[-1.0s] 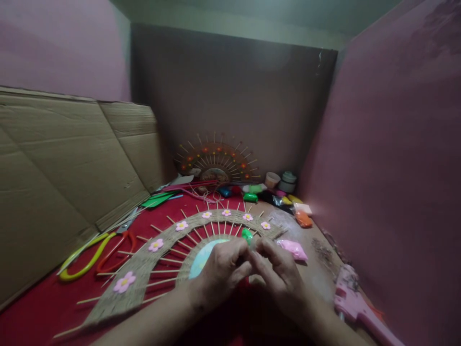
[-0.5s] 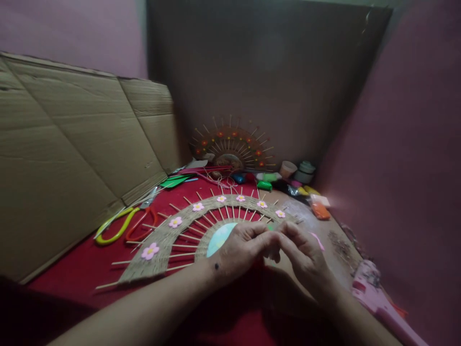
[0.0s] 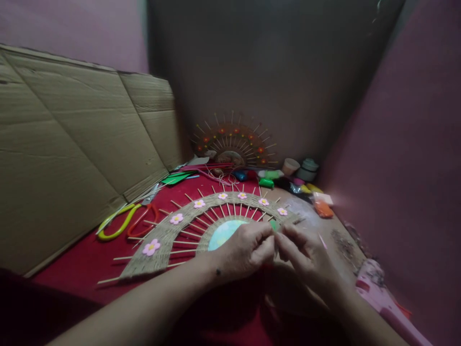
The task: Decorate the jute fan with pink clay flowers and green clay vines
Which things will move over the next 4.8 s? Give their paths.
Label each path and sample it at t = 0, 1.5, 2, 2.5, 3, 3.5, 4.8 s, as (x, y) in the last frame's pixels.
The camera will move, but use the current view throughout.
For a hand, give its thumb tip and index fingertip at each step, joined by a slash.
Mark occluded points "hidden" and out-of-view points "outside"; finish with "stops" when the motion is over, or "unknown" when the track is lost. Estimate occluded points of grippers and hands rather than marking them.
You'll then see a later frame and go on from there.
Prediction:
left hand: (275, 240)/(273, 254) (260, 220)/(258, 221) (262, 222)/(258, 230) (266, 223)/(261, 235) (262, 226)/(265, 227) (266, 229)/(265, 233) (267, 234)/(265, 241)
right hand: (277, 233)/(284, 253) (276, 233)/(266, 209) (274, 234)/(266, 204) (270, 233)/(265, 206) (269, 235)/(263, 207) (267, 235)/(263, 211) (269, 240)/(260, 217)

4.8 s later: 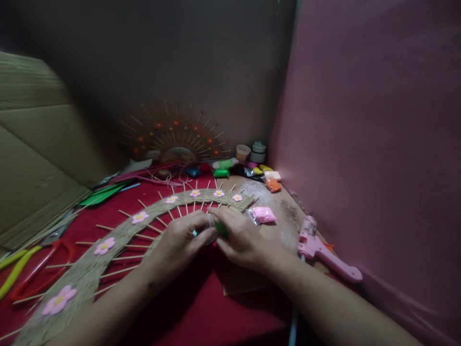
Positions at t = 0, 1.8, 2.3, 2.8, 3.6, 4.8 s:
green clay in clear plastic bag: (219, 228) (239, 203) (251, 189) (246, 194) (236, 211) (227, 223)
right hand: (219, 235)/(205, 215) (235, 208)/(232, 188) (242, 193)/(246, 179) (239, 198)/(239, 183) (235, 217)/(225, 193) (228, 234)/(224, 227)

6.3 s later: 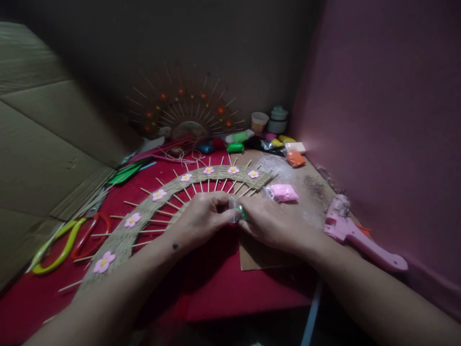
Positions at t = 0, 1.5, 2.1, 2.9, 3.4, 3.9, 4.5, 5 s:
green clay in clear plastic bag: (241, 211) (275, 191) (269, 190) (286, 190) (287, 192) (284, 196) stops
small piece of green clay: hidden hidden hidden hidden (241, 215) hidden hidden (260, 235)
left hand: (239, 213)/(238, 217) (252, 223)/(251, 233) (252, 216)/(252, 221) (252, 221)/(251, 233) (252, 223)/(250, 220) (246, 204)/(250, 189) (242, 196)/(245, 198) (237, 195)/(243, 197)
right hand: (240, 217)/(236, 219) (266, 198)/(278, 190) (273, 191)/(267, 189) (273, 186)/(267, 179) (274, 185)/(264, 183) (246, 227)/(237, 213) (262, 226)/(256, 224) (268, 253)/(260, 234)

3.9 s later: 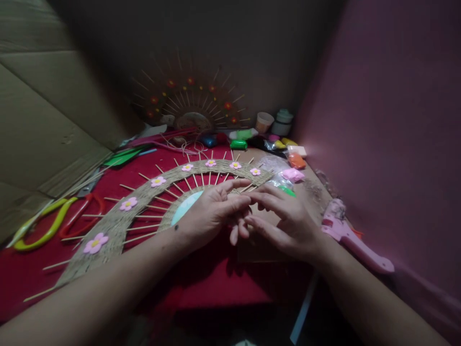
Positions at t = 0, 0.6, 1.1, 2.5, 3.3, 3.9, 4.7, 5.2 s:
small piece of green clay: hidden hidden (259, 230) (259, 220) (256, 222) (260, 236) (256, 222) (258, 226)
left hand: (250, 196)/(254, 183) (247, 188)/(249, 191) (242, 187)/(248, 190) (240, 187)/(242, 192) (243, 191)/(244, 197) stops
right hand: (250, 218)/(242, 203) (262, 221)/(256, 219) (266, 248)/(259, 229) (249, 256)/(259, 213) (251, 253)/(260, 211) (249, 287)/(260, 232) (243, 253)/(259, 205) (234, 274)/(245, 222)

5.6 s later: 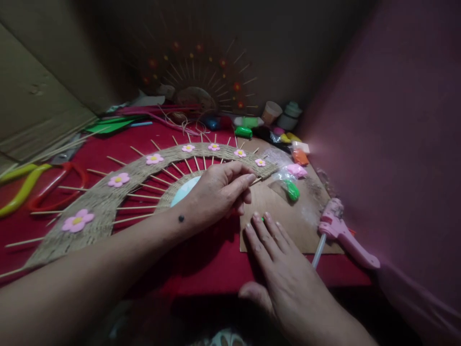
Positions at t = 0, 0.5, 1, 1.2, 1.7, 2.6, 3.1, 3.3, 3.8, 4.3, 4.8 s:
small piece of green clay: (263, 220) (263, 214) (257, 212) (256, 220) (260, 222) hidden hidden (258, 219) (267, 219) (267, 221) (261, 217)
left hand: (257, 178)/(257, 185) (257, 179)/(258, 185) (256, 179)/(256, 185) (254, 179)/(256, 183) (253, 178)/(254, 185) (253, 180)/(256, 184) (252, 178)/(255, 183) (254, 181)/(257, 186) (255, 181)/(257, 187) (258, 190)/(261, 190) (255, 190)/(259, 189)
right hand: (235, 289)/(244, 226) (235, 275)/(242, 218) (245, 242)/(257, 197) (248, 268)/(256, 215) (239, 277)/(250, 221) (240, 269)/(256, 209) (233, 249)/(245, 200) (238, 259)/(242, 208) (253, 251)/(262, 207) (263, 263)/(269, 210) (252, 249)/(259, 204)

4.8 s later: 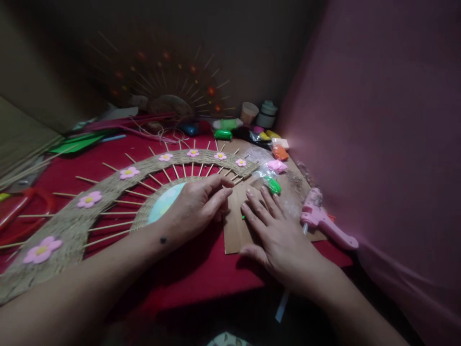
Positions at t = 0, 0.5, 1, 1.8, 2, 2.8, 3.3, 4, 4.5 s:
small piece of green clay: (243, 217) (243, 210) (246, 215) (264, 213) (262, 212) (256, 212) (256, 208) (251, 205) (247, 202)
right hand: (236, 250)/(241, 205) (231, 238)/(240, 192) (243, 247)/(249, 196) (235, 282)/(240, 219) (222, 254)/(231, 200) (243, 252)/(252, 191) (257, 258)/(260, 205) (240, 246)/(245, 195) (260, 228)/(258, 186)

